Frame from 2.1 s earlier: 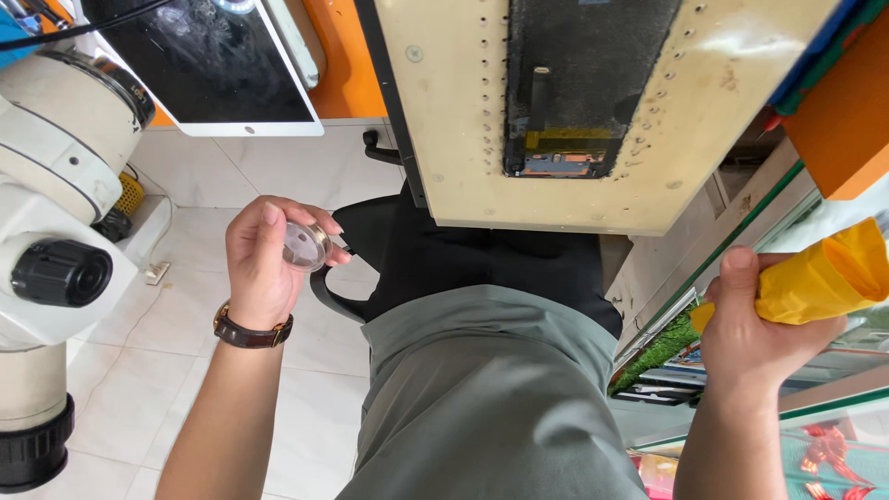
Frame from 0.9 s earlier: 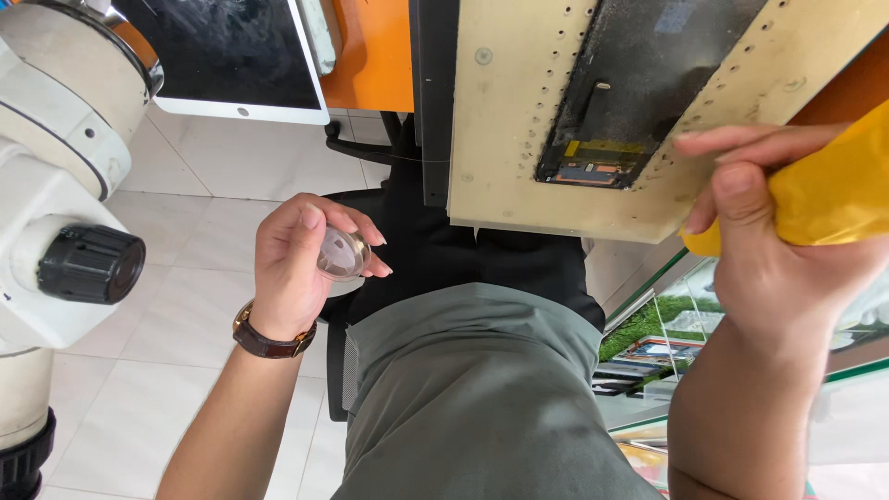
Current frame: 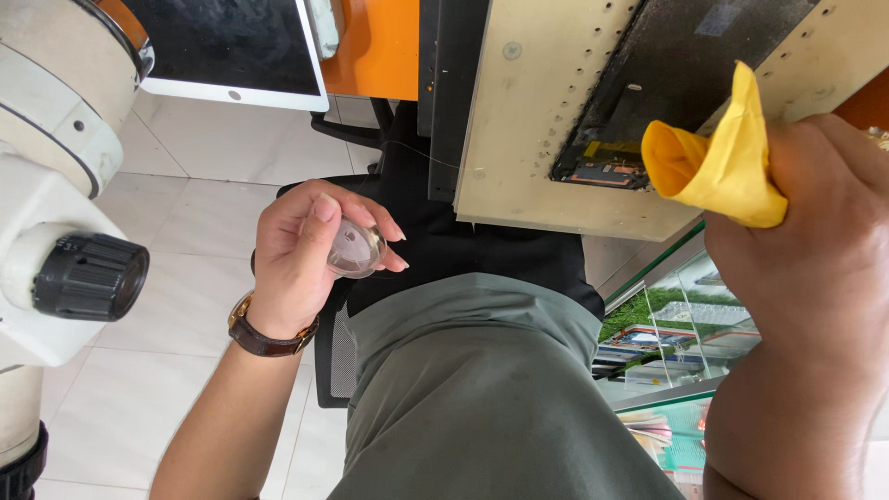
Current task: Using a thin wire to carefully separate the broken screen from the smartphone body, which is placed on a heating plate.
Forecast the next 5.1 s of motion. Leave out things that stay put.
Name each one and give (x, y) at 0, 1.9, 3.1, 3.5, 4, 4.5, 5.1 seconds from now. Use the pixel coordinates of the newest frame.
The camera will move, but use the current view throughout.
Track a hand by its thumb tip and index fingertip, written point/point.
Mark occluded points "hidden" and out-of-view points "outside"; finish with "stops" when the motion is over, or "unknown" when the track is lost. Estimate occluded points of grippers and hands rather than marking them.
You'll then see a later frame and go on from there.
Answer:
clear round wire spool: (354, 249) (384, 251) (397, 244) (434, 231) (433, 236) (400, 254) (411, 233)
rolled yellow cloth wire handle: (720, 167) (854, 209) (837, 173) (803, 223) (792, 228) (793, 208) (802, 234)
left hand: (331, 202)/(366, 228) (377, 207)/(403, 234) (397, 200)/(419, 229) (446, 199)/(465, 207) (436, 199)/(463, 222) (399, 224)/(428, 240) (418, 203)/(444, 221)
right hand: (738, 138)/(757, 188) (837, 172)/(808, 212) (733, 159)/(794, 141) (710, 208)/(739, 243) (739, 201)/(772, 181) (736, 183)/(759, 152) (735, 213)/(758, 241)

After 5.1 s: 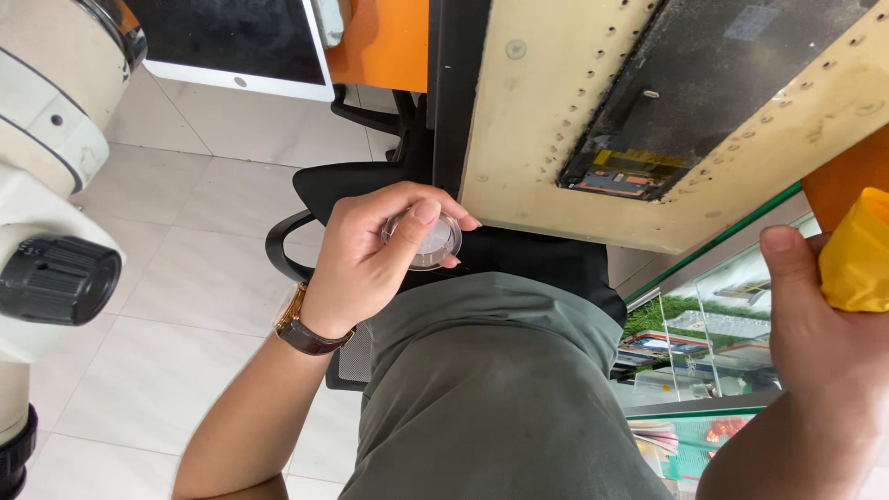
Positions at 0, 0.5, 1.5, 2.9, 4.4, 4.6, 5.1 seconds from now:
clear round wire spool: (426, 236) (450, 222) (419, 257) hidden (554, 286) (513, 262) (442, 259)
rolled yellow cloth wire handle: (858, 257) (849, 279) (860, 244) (850, 241) (837, 238) stops
left hand: (435, 205)/(462, 224) (468, 204)/(484, 188) (434, 241)/(462, 233) (520, 236)/(509, 261) (579, 264)/(602, 271) (524, 235)/(547, 246) (441, 221)/(463, 228)
right hand: (783, 228)/(806, 260) (759, 254)/(777, 292) (798, 212)/(850, 165) (789, 207)/(836, 165) (783, 207)/(818, 157) (778, 207)/(808, 169) (775, 212)/(810, 162)

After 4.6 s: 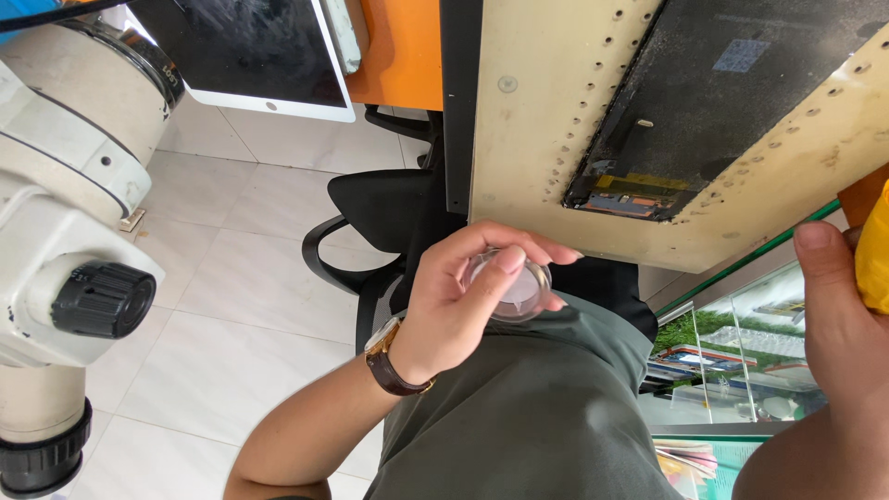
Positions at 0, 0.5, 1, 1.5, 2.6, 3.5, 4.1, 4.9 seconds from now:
clear round wire spool: (511, 283) (450, 275) (456, 292) (434, 281) (432, 266) (412, 247) (435, 252) (369, 257)
rolled yellow cloth wire handle: (874, 257) (873, 258) (874, 263) (867, 259) outside (856, 275) outside (855, 254)
left hand: (521, 258)/(547, 267) (448, 238)/(472, 244) (448, 253)/(482, 277) (430, 246)/(458, 270) (429, 232)/(462, 255) (399, 209)/(432, 229) (428, 217)/(458, 233) (356, 222)/(392, 238)
right hand: (810, 224)/(844, 183) (806, 229)/(847, 176) (820, 229)/(847, 210) (791, 230)/(815, 249) (825, 255)/(847, 282) (767, 262)/(782, 298) (811, 270)/(831, 309) (750, 242)/(781, 278)

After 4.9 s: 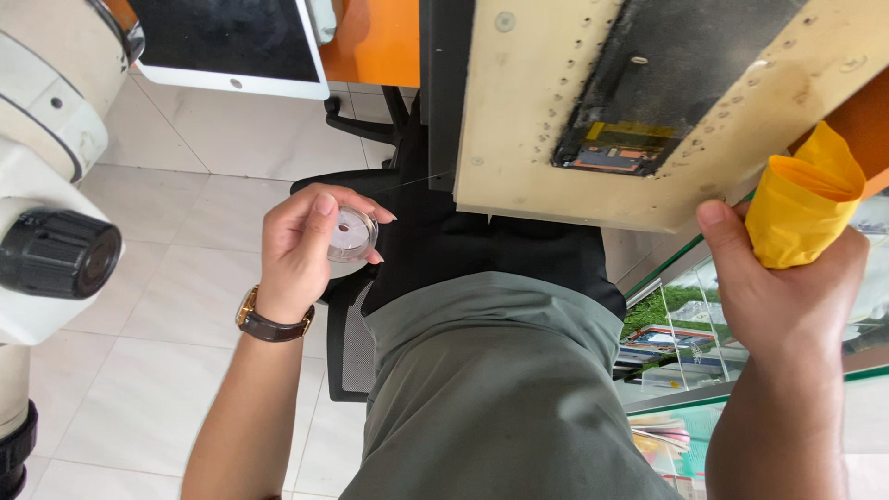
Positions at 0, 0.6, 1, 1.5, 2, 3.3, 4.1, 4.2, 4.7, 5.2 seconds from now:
clear round wire spool: (346, 235) (412, 226) (375, 250) (342, 224) (384, 213) (378, 192) (384, 228) (371, 233) (342, 204) (374, 180)
rolled yellow cloth wire handle: (802, 206) (835, 244) (825, 212) (793, 211) (819, 234) (792, 246) (820, 246) (824, 233) (807, 229) (748, 261)
left hand: (332, 197)/(370, 217) (408, 189)/(437, 210) (369, 218)/(401, 235) (327, 185)/(365, 209) (379, 172)/(409, 198) (370, 145)/(399, 176) (379, 191)/(403, 213) (367, 198)/(391, 218) (329, 163)/(359, 190) (369, 131)/(394, 161)
right hand: (710, 205)/(740, 235) (758, 228)/(779, 259) (749, 196)/(772, 218) (708, 210)/(735, 242) (741, 221)/(760, 254) (716, 232)/(731, 258) (748, 212)/(759, 242) (749, 201)/(761, 232) (719, 213)/(733, 245) (682, 251)/(697, 277)

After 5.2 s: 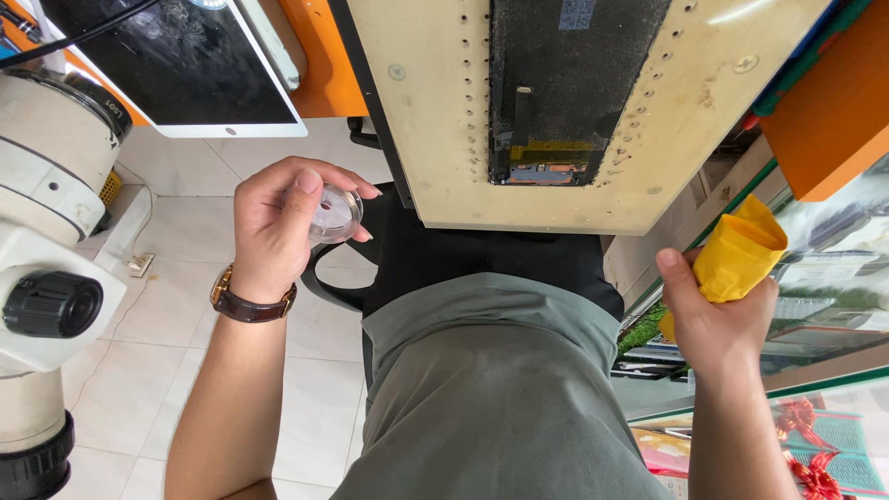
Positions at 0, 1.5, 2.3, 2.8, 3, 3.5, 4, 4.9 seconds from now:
clear round wire spool: (331, 212) (338, 234) (353, 260) (339, 258) (341, 259) (323, 243) (347, 255) (349, 247)
rolled yellow cloth wire handle: (736, 256) (754, 253) (780, 245) (750, 290) (820, 253) (740, 219) (768, 227) (776, 253)
left hand: (316, 173)/(353, 192) (326, 200)/(359, 217) (343, 230)/(371, 244) (317, 223)/(349, 242) (319, 223)/(351, 240) (299, 210)/(335, 228) (330, 222)/(363, 239) (338, 212)/(371, 229)
right hand: (667, 249)/(685, 275) (681, 244)/(695, 271) (699, 228)/(717, 250) (841, 247)/(796, 273) (765, 220)/(768, 228) (662, 193)/(736, 238) (699, 198)/(764, 190) (712, 212)/(744, 272)

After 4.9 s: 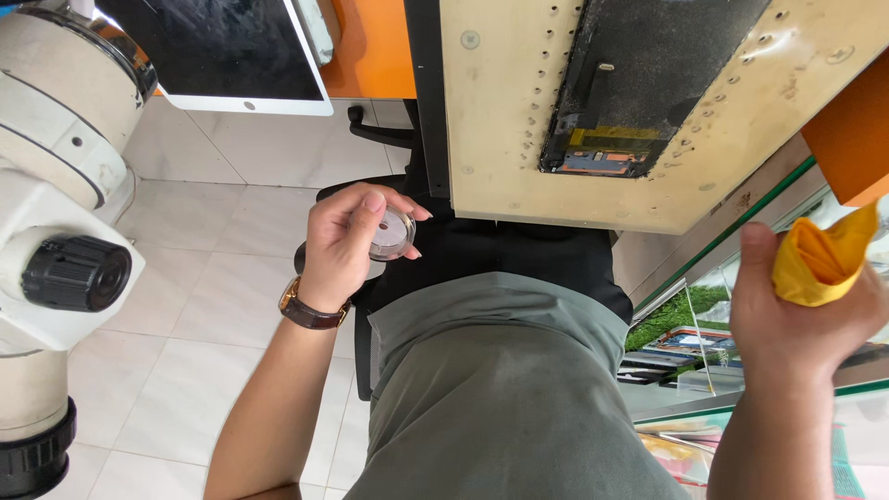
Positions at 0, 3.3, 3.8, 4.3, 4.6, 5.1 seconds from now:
clear round wire spool: (388, 233) (481, 255) (489, 266) (499, 268) (493, 271) (500, 268)
rolled yellow cloth wire handle: (820, 260) hidden hidden hidden (669, 247) (689, 208)
left hand: (381, 195)/(409, 216) (525, 237)/(530, 166) (539, 249)/(529, 162) (545, 253)/(528, 164) (541, 257)/(529, 162) (548, 257)/(533, 164)

